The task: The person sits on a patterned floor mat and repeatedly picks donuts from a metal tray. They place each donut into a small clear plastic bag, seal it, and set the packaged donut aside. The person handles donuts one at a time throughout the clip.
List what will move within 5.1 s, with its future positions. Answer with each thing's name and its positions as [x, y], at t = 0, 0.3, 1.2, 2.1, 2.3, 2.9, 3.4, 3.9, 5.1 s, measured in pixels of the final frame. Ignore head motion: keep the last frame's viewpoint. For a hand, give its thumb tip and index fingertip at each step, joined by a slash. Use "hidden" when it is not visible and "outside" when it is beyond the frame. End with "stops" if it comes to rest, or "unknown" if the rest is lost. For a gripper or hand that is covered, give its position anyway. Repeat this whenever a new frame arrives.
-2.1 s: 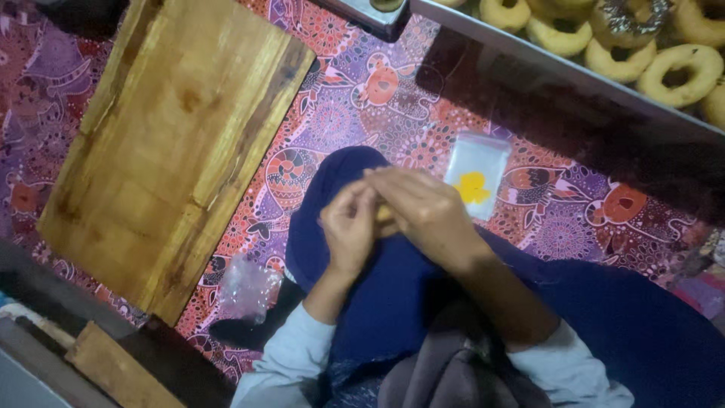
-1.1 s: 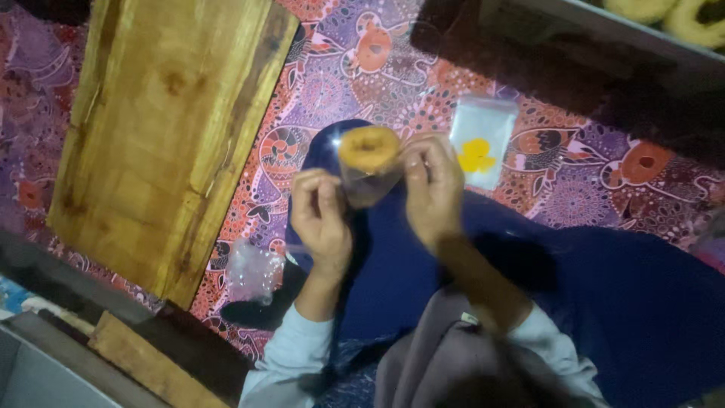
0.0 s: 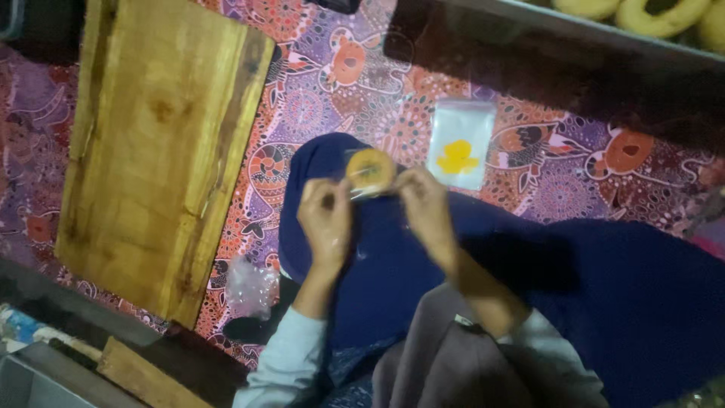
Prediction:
donut in clear plastic bag: [369, 171] [510, 137] hidden [513, 170] stops
chocolate sprinkle donut: hidden hidden hidden [531, 1] [428, 114] [360, 183] [324, 250] hidden [543, 148]
clear plastic bag with yellow logo: hidden hidden [466, 115] [386, 73] [421, 104] [360, 171] [342, 230] [366, 212] [534, 148]
left hand: [346, 177]/[343, 187] [463, 130]/[457, 120] [457, 81]/[452, 51] [353, 64]/[366, 57] [356, 70]/[378, 49] [373, 200]/[372, 179] [323, 201]/[330, 189] [332, 212]/[328, 196] [520, 143]/[501, 132]
right hand: [401, 173]/[400, 169] [522, 129]/[522, 124] [495, 100]/[502, 77] [517, 54]/[570, 2] [437, 148]/[466, 95] [390, 185]/[387, 157] [335, 226]/[327, 207] [380, 222]/[377, 191] [551, 142]/[560, 133]

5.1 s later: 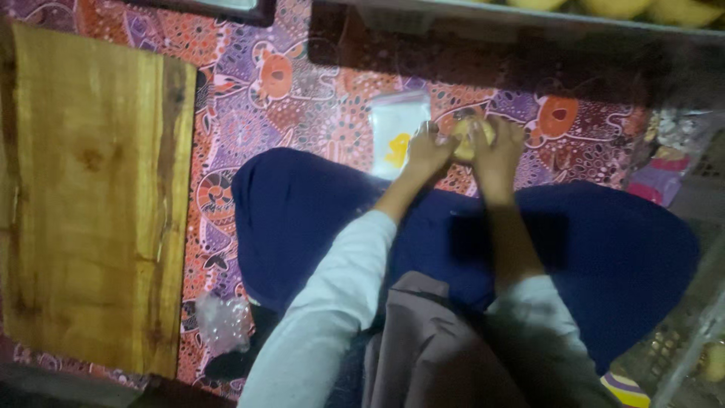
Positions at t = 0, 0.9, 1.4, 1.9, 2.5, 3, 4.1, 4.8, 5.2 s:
donut in clear plastic bag: [443, 164] [443, 164] [443, 164] [443, 164] [443, 164] [443, 164] [411, 194] outside hidden
chocolate sprinkle donut: [471, 136] [411, 120] [316, 198] [287, 257] [304, 255] [327, 268] [406, 188] outside hidden
clear plastic bag with yellow logo: [469, 136] [411, 132] [324, 210] [290, 265] [306, 254] [327, 268] [406, 190] outside hidden
left hand: [456, 133]/[437, 125] [396, 129]/[393, 116] [306, 202]/[311, 184] [280, 296]/[258, 269] [281, 278]/[281, 271] [312, 276]/[306, 290] [384, 189]/[388, 175] [391, 132]/[377, 112] [360, 129]/[364, 119]
right hand: [482, 127]/[490, 118] [438, 142]/[445, 122] [372, 199]/[362, 188] [319, 247]/[311, 241] [335, 249]/[336, 261] [364, 264]/[363, 265] [408, 224]/[409, 193] outside outside

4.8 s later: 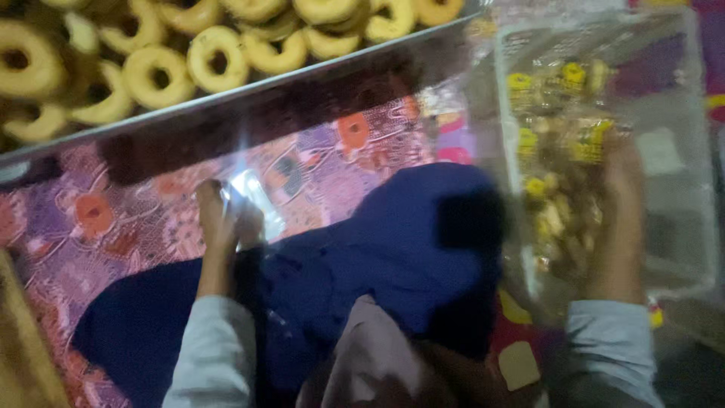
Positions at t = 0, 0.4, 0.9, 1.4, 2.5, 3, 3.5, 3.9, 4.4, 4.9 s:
chocolate sprinkle donut: hidden hidden hidden hidden [140, 234] [152, 297] [164, 359] [162, 337] [191, 326] [193, 316]
clear plastic bag with yellow logo: [244, 202] [257, 205] [227, 209] [131, 211] [120, 232] [184, 303] [162, 357] [162, 337] [186, 319] [190, 317]
left hand: [245, 196]/[226, 185] [227, 204]/[226, 195] [205, 212]/[182, 187] [123, 234]/[83, 226] [50, 243]/[65, 201] [148, 337]/[142, 330] [135, 353]/[131, 339] [106, 371]/[104, 356] [143, 325]/[151, 313] [155, 354]/[159, 357]
right hand: [601, 135]/[594, 133] [493, 125]/[516, 98] [242, 209]/[238, 192] [171, 243]/[139, 223] [162, 255]/[130, 213] [181, 305]/[167, 293] [125, 373]/[85, 373] [172, 338]/[154, 309] [158, 305]/[153, 308] [209, 291]/[216, 292]

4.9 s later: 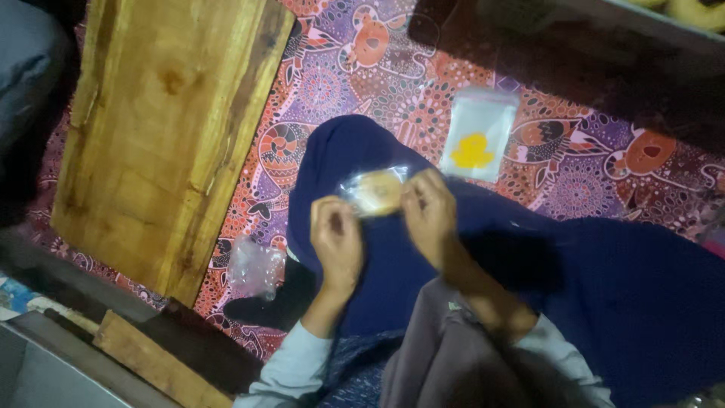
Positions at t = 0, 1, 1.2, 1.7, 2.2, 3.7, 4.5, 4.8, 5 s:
chocolate sprinkle donut: [377, 192] [541, 154] stops
clear plastic bag with yellow logo: [375, 190] [540, 154] stops
chocolate sprinkle donut: outside outside outside outside outside [449, 66] [431, 115] [382, 180] [347, 229]
clear plastic bag with yellow logo: hidden [480, 117] [489, 114] [463, 42] [399, 25] [434, 30] [406, 84] [395, 178] [354, 217]
left hand: [347, 201]/[347, 206] [474, 81]/[466, 49] [479, 87]/[482, 79] [447, 69]/[388, 22] [379, 17]/outside [433, 73]/[446, 49] [442, 168]/[430, 125] [362, 177]/[365, 166] [329, 190]/[340, 185]
right hand: [410, 183]/[410, 188] [504, 93]/[500, 78] [512, 98]/[507, 72] [462, 100]/[474, 58] outside [449, 91]/[467, 39] [449, 138]/[455, 70] [415, 183]/[416, 159] [364, 223]/[359, 216]

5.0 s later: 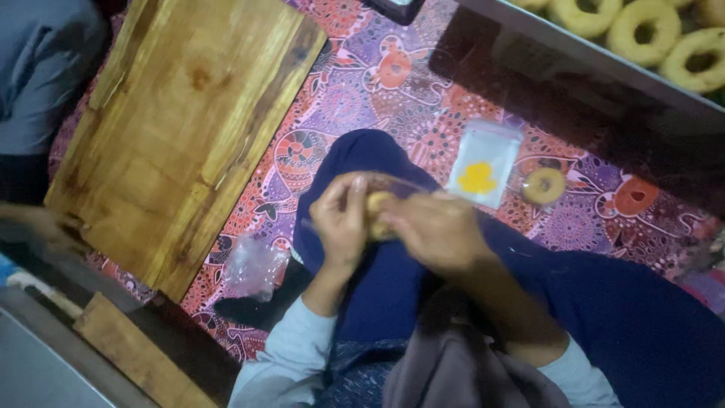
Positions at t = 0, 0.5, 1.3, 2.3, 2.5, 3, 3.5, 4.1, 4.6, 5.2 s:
chocolate sprinkle donut: [544, 185] [544, 185] [544, 185] [577, 193] [586, 195] outside hidden hidden hidden hidden
clear plastic bag with yellow logo: [542, 185] [542, 185] [542, 185] [574, 192] [582, 194] outside hidden hidden hidden hidden
chocolate sprinkle donut: [381, 213] [396, 216] [394, 155] [565, 168] [592, 194] outside hidden hidden hidden hidden
clear plastic bag with yellow logo: [383, 207] [397, 216] [394, 161] [550, 174] [578, 193] outside hidden hidden hidden hidden
clear plastic bag with yellow logo: hidden hidden hidden hidden hidden [495, 161] [503, 171] [540, 175] [560, 113] [386, 61]
left hand: [361, 180]/[371, 178] [383, 196]/[386, 187] [367, 182]/[367, 187] [551, 167]/[536, 152] [590, 207]/[629, 168] [496, 153]/[501, 136] [508, 163]/[509, 147] [568, 176]/[570, 136] [540, 174]/[555, 130] [355, 51]/[384, 46]
right hand: [393, 212]/[390, 205] [403, 173]/[398, 141] [437, 173]/[434, 179] [611, 166]/[602, 171] [630, 191]/[587, 184] outside outside [581, 181]/[585, 163] [539, 166]/[550, 130] outside

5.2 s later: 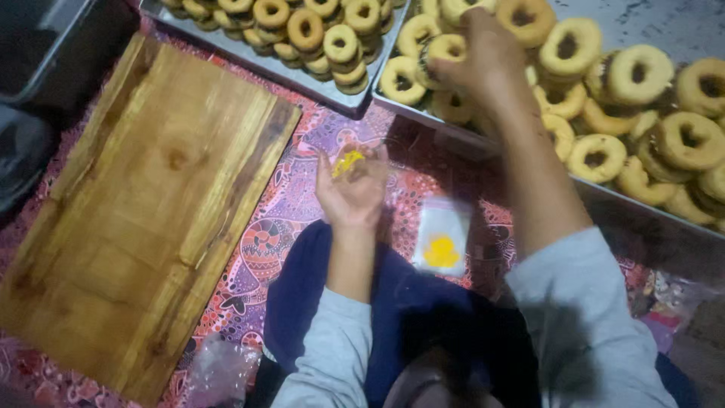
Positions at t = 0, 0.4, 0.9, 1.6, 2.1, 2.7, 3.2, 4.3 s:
chocolate sprinkle donut: [446, 57] [428, 211] [409, 235] [349, 314] [366, 288] [347, 258] [497, 241] hidden
clear plastic bag with yellow logo: [349, 162] [372, 175] [397, 224] [349, 311] [363, 281] [346, 261] [497, 243] hidden
left hand: [320, 154]/[346, 150] [334, 167]/[355, 151] [428, 292]/[410, 244] [338, 290]/[340, 276] [355, 303]/[343, 285] [321, 273]/[323, 281] [450, 226]/[452, 208] [443, 210]/[446, 203]
right hand: [436, 64]/[471, 20] [430, 234]/[450, 190] [413, 249]/[416, 210] [347, 303]/[339, 284] [373, 304]/[366, 272] [383, 264]/[384, 265] [507, 229]/[511, 224] [483, 224]/[486, 227]

